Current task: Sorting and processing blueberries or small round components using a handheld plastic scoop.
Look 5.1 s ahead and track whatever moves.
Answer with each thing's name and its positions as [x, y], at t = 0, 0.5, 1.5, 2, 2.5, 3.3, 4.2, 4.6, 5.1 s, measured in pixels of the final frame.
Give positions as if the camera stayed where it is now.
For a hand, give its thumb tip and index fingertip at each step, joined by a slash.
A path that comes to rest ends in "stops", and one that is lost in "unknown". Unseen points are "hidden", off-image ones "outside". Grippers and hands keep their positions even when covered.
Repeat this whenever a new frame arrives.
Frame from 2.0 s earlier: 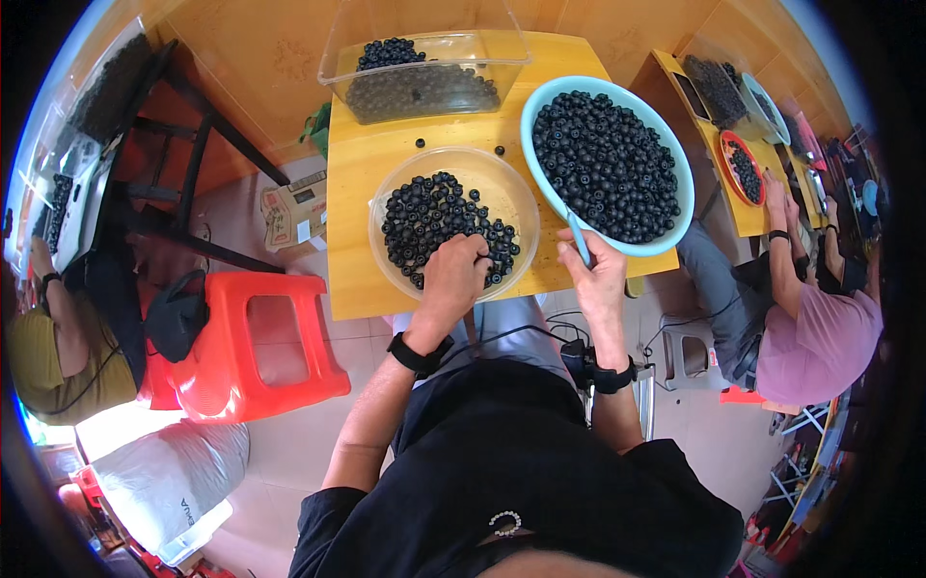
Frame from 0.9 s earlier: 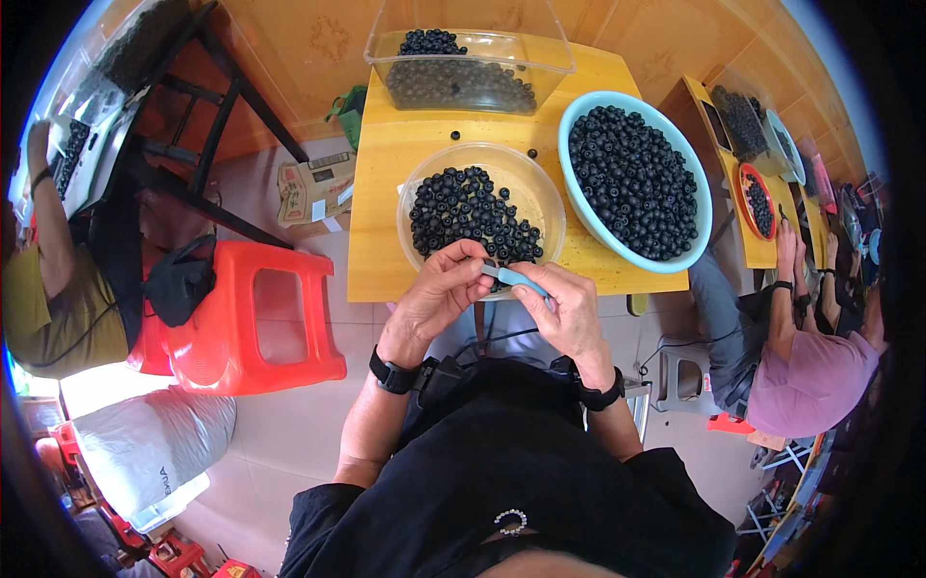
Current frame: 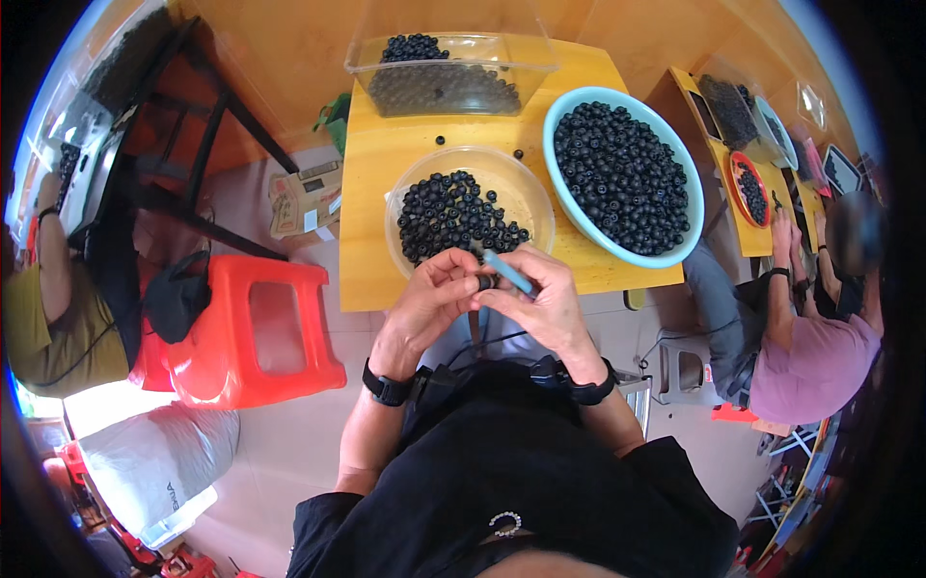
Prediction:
small blue-handled knife: [502, 267] [497, 279] [641, 219] [599, 239] [585, 244] [560, 253] [496, 273] [527, 232] [494, 261]
small round black bead: hidden hidden hidden hidden hidden [468, 250] [468, 263] [467, 294] [479, 273]
left hand: [475, 278]/[472, 267] [471, 286]/[466, 275] [445, 258]/[447, 251] [480, 278]/[480, 270] [474, 277]/[477, 269] [461, 254]/[465, 243] [455, 263]/[460, 252] [453, 287]/[454, 277] [468, 274]/[464, 261]
right hand: [482, 297]/[486, 271] [479, 299]/[480, 284] [622, 231]/[625, 220] [583, 249]/[583, 238] [573, 255]/[572, 247] [549, 263]/[548, 255] [498, 281]/[500, 268] [525, 249]/[528, 239] [479, 287]/[480, 260]

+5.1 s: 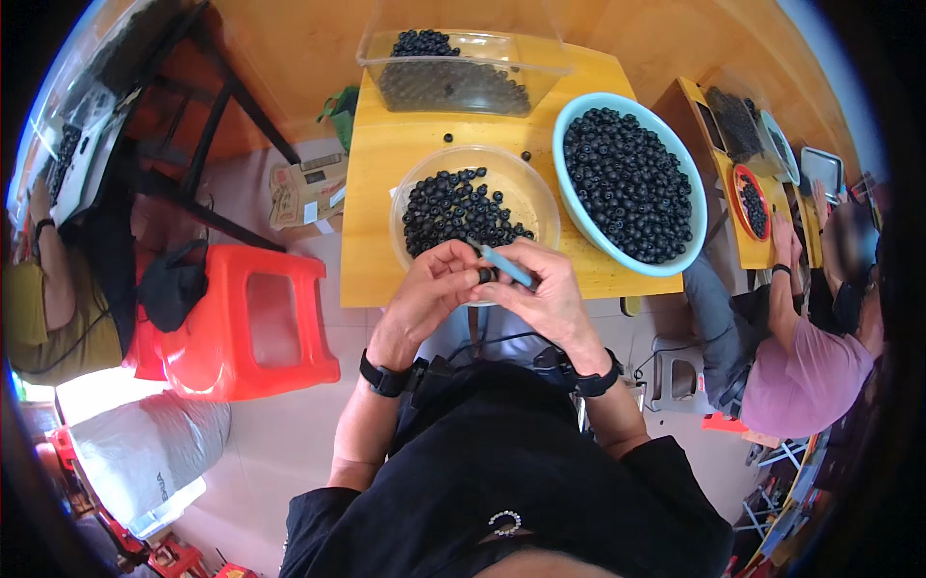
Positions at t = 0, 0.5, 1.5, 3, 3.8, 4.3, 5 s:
small blue-handled knife: [502, 263] [501, 273] [651, 212] [530, 277] [514, 276] [506, 275] [509, 265]
small round black bead: hidden hidden hidden [486, 256] [486, 262] [477, 270] [484, 283]
left hand: [474, 274]/[471, 261] [473, 283]/[475, 264] [455, 261]/[457, 255] [478, 261]/[483, 244] [474, 261]/[477, 251] [463, 268]/[466, 262] [475, 285]/[469, 275]
right hand: [485, 289]/[487, 261] [484, 294]/[485, 276] [621, 226]/[619, 212] [533, 285]/[527, 274] [514, 287]/[517, 270] [510, 282]/[510, 270] [486, 293]/[487, 273]

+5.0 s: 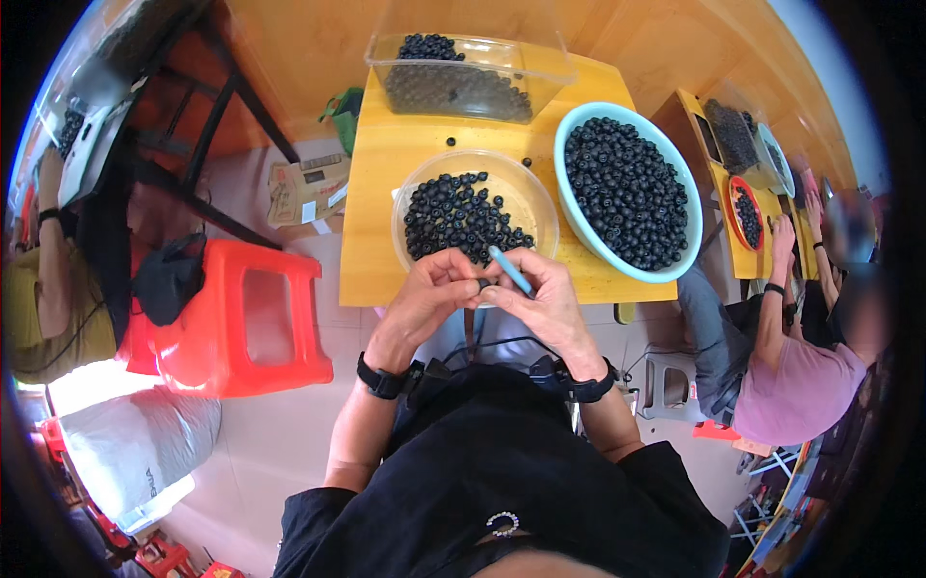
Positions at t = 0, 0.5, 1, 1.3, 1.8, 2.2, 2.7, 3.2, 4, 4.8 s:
small blue-handled knife: [508, 267] [499, 278] [680, 205] [707, 182] [634, 249] [583, 268] [574, 270] [521, 282] [512, 286] [508, 291]
small round black bead: hidden hidden hidden hidden hidden hidden hidden [496, 261] [488, 271] [489, 292]
left hand: [474, 286]/[468, 277] [472, 291]/[465, 283] [461, 273]/[465, 261] [460, 273]/[466, 267] [482, 273]/[484, 266] [508, 282]/[516, 269] [504, 276]/[510, 262] [482, 264]/[490, 247] [473, 268]/[483, 258] [478, 289]/[478, 275]
right hand: [485, 294]/[486, 275] [481, 294]/[481, 282] [656, 218]/[661, 210] [687, 194]/[691, 184] [612, 260]/[611, 248] [563, 279]/[560, 269] [554, 281]/[550, 272] [519, 291]/[520, 275] [514, 296]/[515, 278] [491, 308]/[495, 278]

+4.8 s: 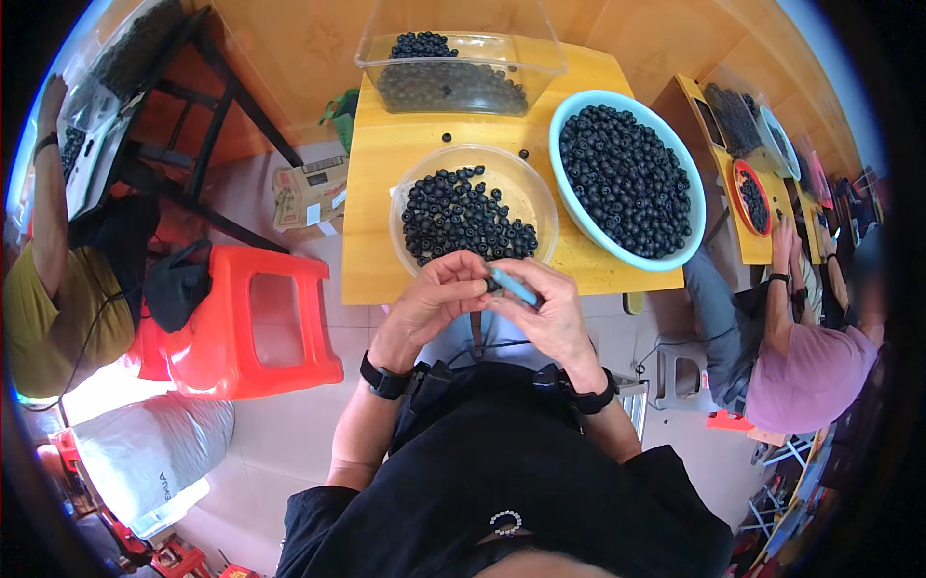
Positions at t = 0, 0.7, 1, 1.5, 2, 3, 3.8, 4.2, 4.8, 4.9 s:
small blue-handled knife: [509, 283] [688, 132] [700, 142] [531, 255] [527, 247] [510, 282] [500, 296] [531, 285] [546, 278] [544, 278]
left hand: [479, 283]/[479, 268] [449, 252]/[451, 265] [467, 278]/[472, 263] [541, 357]/[554, 326] [124, 370]/[112, 384] [242, 321]/[264, 307] [289, 336]/[316, 305] [265, 362]/[272, 331] [306, 254]/[382, 231] [308, 252]/[383, 229]
right hand: [492, 301]/[496, 271] [668, 146]/[677, 128] [680, 153]/[686, 133] [524, 270]/[524, 261] [551, 278]/[544, 258] [524, 303]/[515, 286] [516, 317]/[505, 297] [540, 308]/[533, 291] [552, 300]/[547, 284] [551, 301]/[546, 285]

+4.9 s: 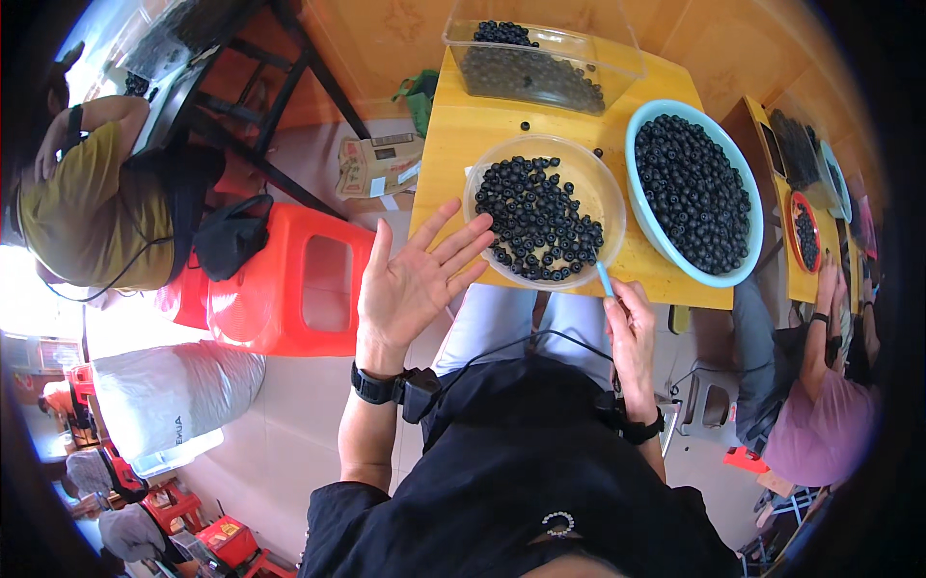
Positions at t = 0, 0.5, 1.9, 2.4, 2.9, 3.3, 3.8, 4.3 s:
small blue-handled knife: [605, 277] [617, 284] [593, 271] [591, 271] [611, 267] [617, 256] [616, 253] [606, 244]
left hand: [380, 216]/[458, 204] [216, 352]/[206, 273] [504, 298]/[531, 255] [523, 276]/[537, 247] [458, 257]/[471, 236] [540, 233]/[543, 221] [556, 235]/[565, 220] [553, 231]/[562, 222]
right hand: [608, 301]/[605, 285] [617, 308]/[618, 293] [597, 294]/[597, 270] [597, 295]/[595, 277] [614, 291]/[614, 272] [622, 278]/[620, 262] [619, 275]/[617, 258] [607, 261]/[604, 242]

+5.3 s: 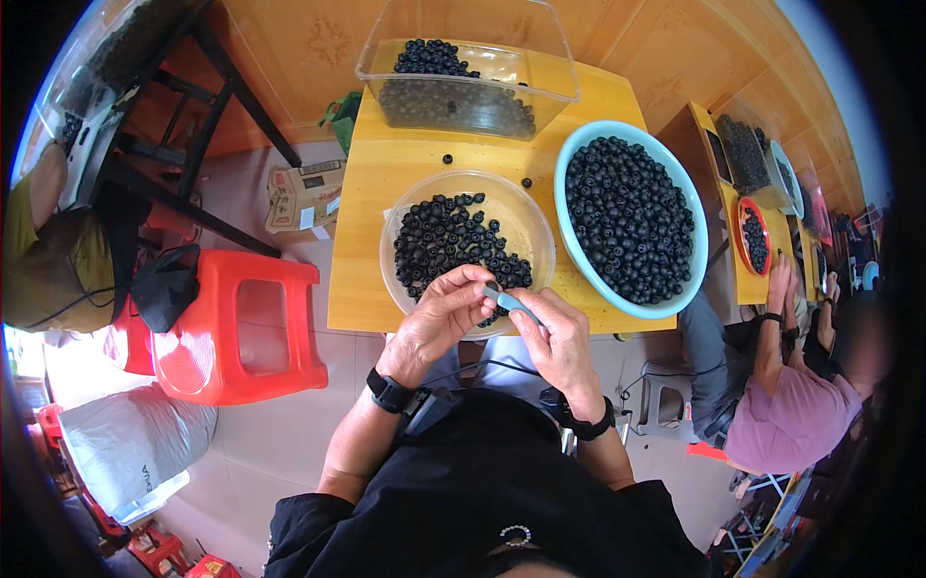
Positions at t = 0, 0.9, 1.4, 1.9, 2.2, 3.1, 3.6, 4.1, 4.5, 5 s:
small blue-handled knife: [511, 303] [520, 300] [511, 307] [686, 264] [697, 271] [582, 306] [558, 307] [505, 311] [501, 311] [512, 299]
small round black bead: [491, 288] [487, 302] [490, 315] hidden hidden hidden hidden hidden hidden hidden
small round black bead: hidden hidden hidden hidden hidden hidden [500, 284] [485, 292] [480, 297] [471, 304]
left hand: [477, 285]/[485, 275] [475, 299]/[480, 292] [479, 312]/[480, 301] [432, 285]/[434, 276] [421, 282]/[421, 273] [499, 292]/[501, 281] [492, 278]/[494, 272] [468, 288]/[478, 277] [464, 292]/[471, 285] [459, 300]/[462, 288]
right hand: [514, 315]/[513, 297] [502, 315]/[510, 289] [488, 329]/[494, 312] [667, 275]/[675, 266] [686, 273]/[697, 269] [572, 305]/[579, 298] [551, 310]/[553, 300] [503, 320]/[505, 305] [502, 319]/[501, 303] [500, 308]/[505, 284]

